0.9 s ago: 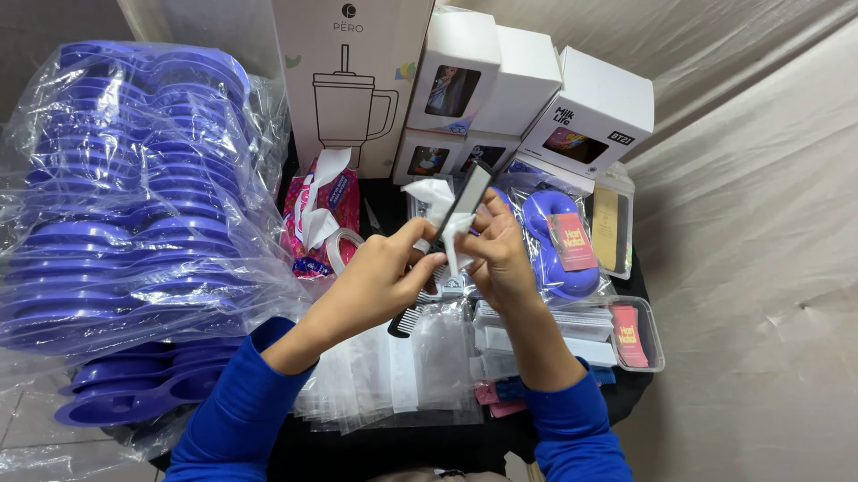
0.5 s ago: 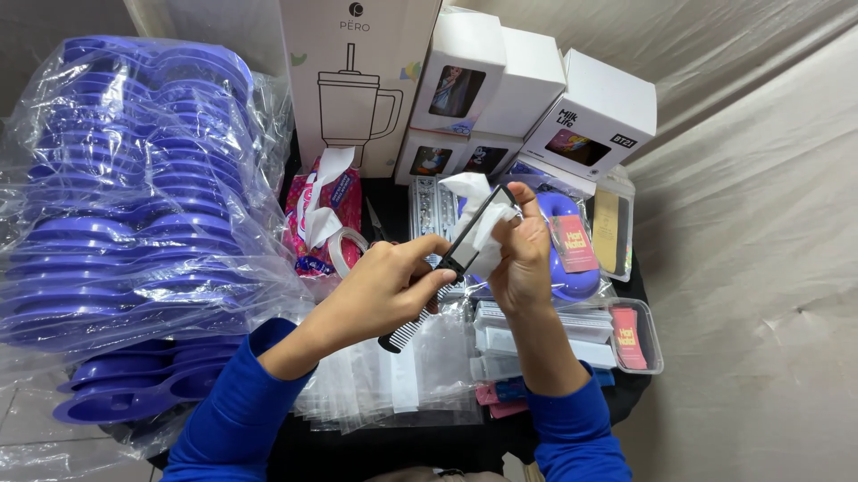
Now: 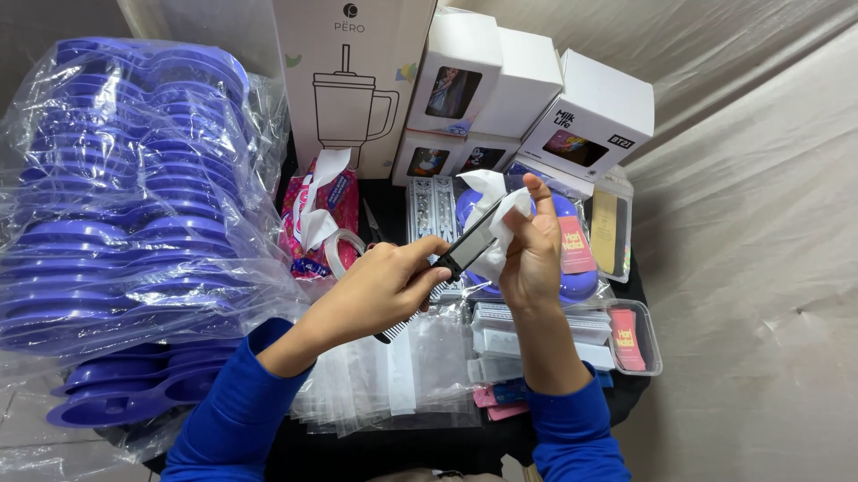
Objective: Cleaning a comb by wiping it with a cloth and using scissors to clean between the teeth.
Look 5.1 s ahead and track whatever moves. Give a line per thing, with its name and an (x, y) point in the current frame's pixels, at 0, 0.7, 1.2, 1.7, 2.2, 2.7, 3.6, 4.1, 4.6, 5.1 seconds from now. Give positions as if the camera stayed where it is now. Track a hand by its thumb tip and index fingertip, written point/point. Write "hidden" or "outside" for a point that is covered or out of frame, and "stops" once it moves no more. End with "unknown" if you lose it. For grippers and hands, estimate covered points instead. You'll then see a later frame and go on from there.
black folding comb with mirror: (446, 266) (448, 264) (437, 252) (439, 250) (435, 257) stops
white wiping tissue: (499, 217) (495, 219) (451, 222) (448, 223) (443, 227) (471, 210) (442, 235) (442, 236) (528, 198) (442, 234)
left hand: (440, 275)/(455, 263) (436, 267)/(447, 256) (427, 258)/(435, 247) (425, 258)/(439, 246) (429, 262)/(444, 253) (431, 264)/(444, 255) (426, 263)/(442, 254) (428, 263)/(439, 257) (421, 264)/(437, 260) (427, 271)/(438, 258)
right hand: (507, 213)/(527, 182) (508, 211)/(534, 178) (451, 238)/(490, 189) (450, 240)/(500, 182) (450, 241)/(486, 191) (485, 223)/(518, 189) (443, 247)/(479, 191) (449, 243)/(487, 185) (549, 194)/(578, 164) (437, 258)/(464, 191)

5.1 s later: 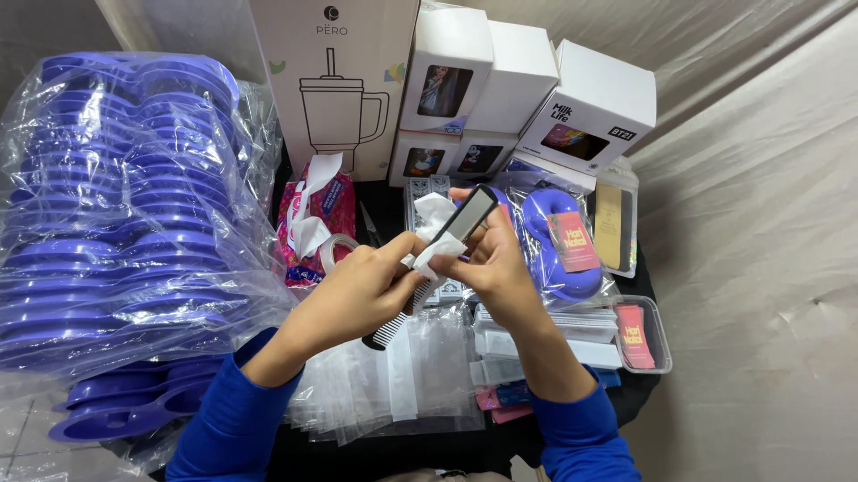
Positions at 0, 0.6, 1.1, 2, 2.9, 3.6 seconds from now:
black folding comb with mirror: (430, 266) (427, 273) (434, 276) (421, 268) (423, 266) (403, 259)
white wiping tissue: (436, 238) (432, 240) (480, 209) (481, 197) (427, 223) (427, 219)
left hand: (420, 277)/(431, 264) (412, 284)/(423, 272) (422, 282)/(432, 274) (410, 270)/(418, 263) (421, 269)/(423, 263) (406, 252)/(412, 253)
right hand: (431, 263)/(457, 193) (426, 268)/(458, 186) (477, 227)/(517, 171) (479, 220)/(506, 170) (419, 257)/(457, 178) (429, 251)/(416, 235)

